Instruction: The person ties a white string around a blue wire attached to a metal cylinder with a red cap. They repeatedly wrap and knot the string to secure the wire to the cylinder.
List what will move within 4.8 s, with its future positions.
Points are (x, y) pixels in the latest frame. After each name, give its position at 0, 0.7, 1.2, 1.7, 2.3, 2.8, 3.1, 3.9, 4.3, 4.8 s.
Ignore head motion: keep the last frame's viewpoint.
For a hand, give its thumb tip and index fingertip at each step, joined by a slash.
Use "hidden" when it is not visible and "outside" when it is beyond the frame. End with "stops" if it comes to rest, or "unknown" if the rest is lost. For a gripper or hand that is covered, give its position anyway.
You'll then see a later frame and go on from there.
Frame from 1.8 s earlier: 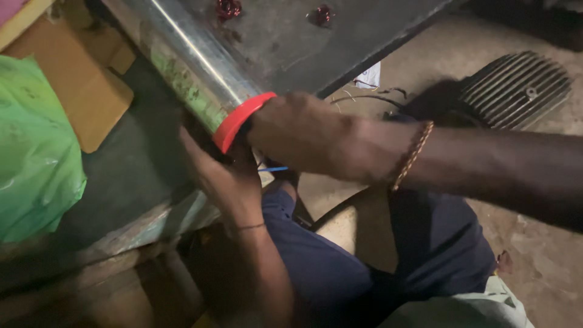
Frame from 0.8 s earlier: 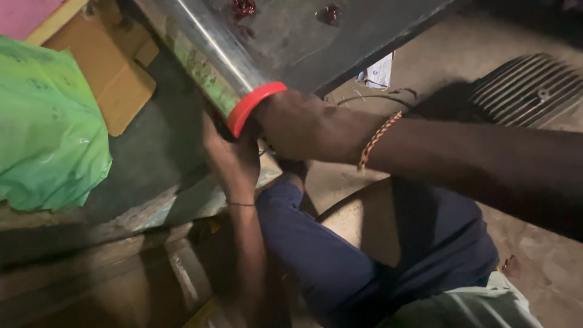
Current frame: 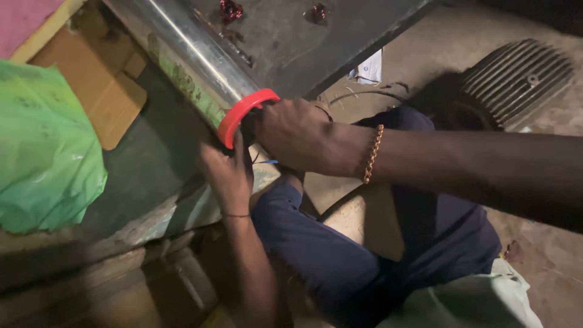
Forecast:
white string: hidden (256, 141) (258, 141) (271, 153) (367, 71) (343, 31) stops
blue wire: (268, 162) (268, 162) (268, 162) (268, 162) (268, 162) (268, 162) (282, 147) (311, 152) (331, 141) (350, 157)
left hand: (239, 129)/(220, 121) (239, 129)/(231, 125) (238, 129)/(231, 124) (238, 127)/(224, 116) (245, 127)/(226, 128) (250, 121)/(234, 133) (246, 120)/(228, 128) (282, 158)/(275, 147) (290, 175)/(276, 145) (279, 152)/(275, 146)
right hand: (270, 136)/(268, 129) (330, 174)/(324, 161) (263, 145)/(262, 166) (292, 184)/(296, 206) (388, 123)/(393, 122) (314, 105)/(316, 65) (281, 129)/(278, 113) (336, 161)/(327, 154) (313, 169)/(303, 165) (348, 160)/(335, 159)

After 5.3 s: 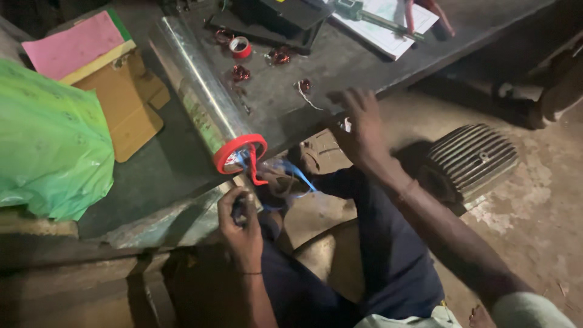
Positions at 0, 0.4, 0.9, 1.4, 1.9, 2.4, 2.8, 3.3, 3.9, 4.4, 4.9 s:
white string: (312, 103) (328, 123) (341, 257) (347, 267) (336, 200) (319, 253) (308, 245) (318, 256) (305, 257) (305, 270) (309, 258)
left hand: (251, 197)/(244, 191) (253, 222)/(242, 213) (309, 237)/(303, 231) (306, 242)/(298, 239) (269, 194)/(243, 185) (286, 229)/(283, 221) (289, 229)/(286, 216) (301, 239)/(298, 220) (288, 234)/(284, 224) (289, 244)/(283, 240) (293, 231)/(288, 224)
right hand: (328, 116)/(330, 93) (336, 136)/(342, 129) (355, 278)/(352, 262) (347, 265)/(347, 258) (342, 199)/(340, 192) (342, 265)/(319, 241) (342, 235)/(315, 210) (312, 241)/(312, 230) (315, 249)/(305, 231) (323, 300)/(315, 285) (339, 273)/(324, 262)

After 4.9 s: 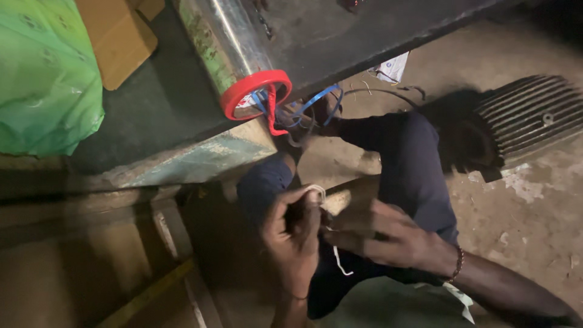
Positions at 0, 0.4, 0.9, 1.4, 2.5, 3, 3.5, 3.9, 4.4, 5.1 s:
white string: (330, 232) (439, 154) (316, 114) (287, 101) (271, 102) (262, 128) (252, 129) (251, 134) (258, 133) (313, 151)
blue wire: (317, 97) (324, 109) (300, 126) (277, 128) (257, 139) (255, 163) (237, 163) (240, 164) (240, 161) (264, 185)
red wire: (272, 114) (272, 114) (273, 102) (257, 104) hidden hidden (245, 115) (246, 113) (246, 111) (258, 115)
left hand: (314, 198)/(308, 189) (315, 126)/(301, 99) (278, 131)/(260, 117) (250, 132)/(242, 124) (240, 129)/(230, 126) (242, 129)/(230, 126) (239, 129)/(229, 127) (237, 129)/(227, 127) (238, 127)/(228, 125) (263, 139)/(248, 130)
right hand: (361, 248)/(347, 237) (453, 158)/(456, 153) (319, 120)/(323, 104) (276, 108)/(278, 90) (262, 111)/(262, 95) (262, 108)/(252, 96) (254, 118)/(252, 103) (252, 126)/(253, 112) (255, 118)/(260, 113) (321, 163)/(328, 151)

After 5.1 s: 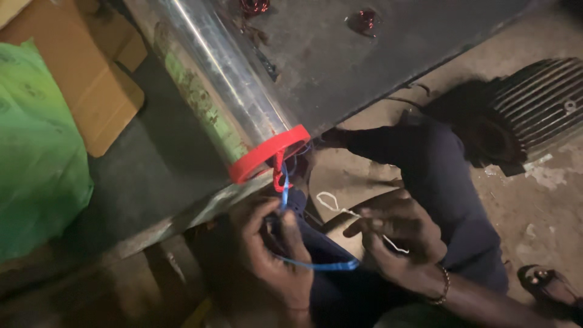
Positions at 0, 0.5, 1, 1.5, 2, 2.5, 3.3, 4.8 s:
white string: (353, 214) (366, 252) (380, 188) (323, 192) (287, 204) (280, 201) (308, 191) (287, 198)
blue wire: (301, 262) (310, 196) (263, 223) (261, 230) (270, 200) (296, 183) stops
red wire: (278, 173) (278, 173) (281, 176) (242, 196) (243, 196) (243, 196) (265, 183) (258, 177)
left hand: (292, 208)/(272, 198) (319, 214)/(314, 208) (304, 184)/(279, 177) (257, 184)/(223, 185) (256, 182)/(240, 179) (257, 184)/(248, 176) (278, 180)/(281, 171) (250, 192)/(242, 174)
right hand: (365, 227)/(375, 216) (357, 251)/(369, 248) (366, 190)/(376, 180) (312, 186)/(320, 174) (280, 192)/(289, 174) (269, 192)/(276, 170) (319, 212)/(322, 199) (275, 178)/(282, 167)

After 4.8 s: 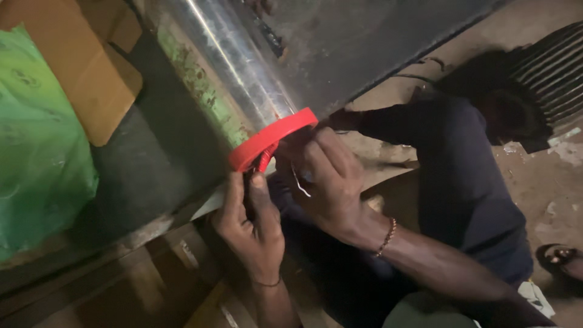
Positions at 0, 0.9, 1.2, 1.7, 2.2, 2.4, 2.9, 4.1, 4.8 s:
white string: (298, 182) (290, 184) (287, 181) (374, 210) (457, 201) (435, 252) (440, 257) (332, 169) (310, 173)
blue wire: (310, 168) (310, 168) (310, 168) (310, 168) (310, 168) (310, 168) (310, 168) (290, 173) (273, 175)
red wire: (265, 160) (266, 156) (262, 158) (288, 147) stops
left hand: (258, 178)/(248, 158) (259, 174)/(251, 151) (262, 175)/(246, 150) (268, 212)/(250, 192) (340, 239)/(337, 231) (426, 259)/(418, 233) (413, 246)/(408, 230) (288, 160)/(227, 138) (270, 162)/(227, 139)
right hand: (284, 161)/(291, 149) (282, 161)/(285, 154) (274, 156)/(279, 149) (376, 215)/(386, 213) (495, 196)/(485, 176) (452, 260)/(462, 259) (446, 277)/(467, 286) (318, 155)/(324, 144) (293, 141)/(303, 133)

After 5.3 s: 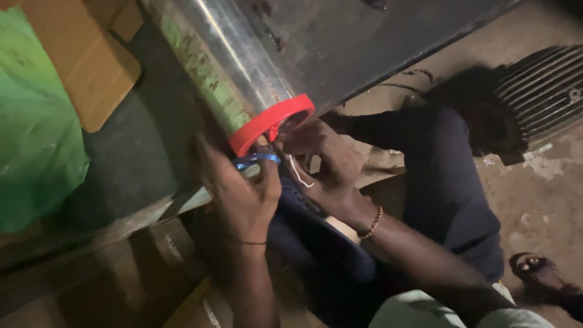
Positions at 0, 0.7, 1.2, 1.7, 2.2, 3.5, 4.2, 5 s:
white string: (298, 173) (313, 153) (312, 155) (311, 155) (304, 159) (292, 154) (314, 156) hidden
blue wire: (258, 159) (248, 168) (245, 164) (253, 173) (261, 176) (234, 160) (240, 140) (243, 150)
left hand: (264, 133)/(206, 109) (265, 122)/(219, 106) (261, 128)/(226, 110) (261, 133)/(251, 131) (257, 132)/(254, 131) (252, 132)/(252, 136) (264, 127)/(247, 136) (258, 119)/(240, 118)
right hand: (282, 149)/(290, 145) (290, 137)/(297, 122) (291, 140)/(295, 122) (285, 139)/(292, 122) (281, 150)/(287, 137) (275, 146)/(281, 126) (291, 153)/(297, 131) (286, 151)/(297, 72)

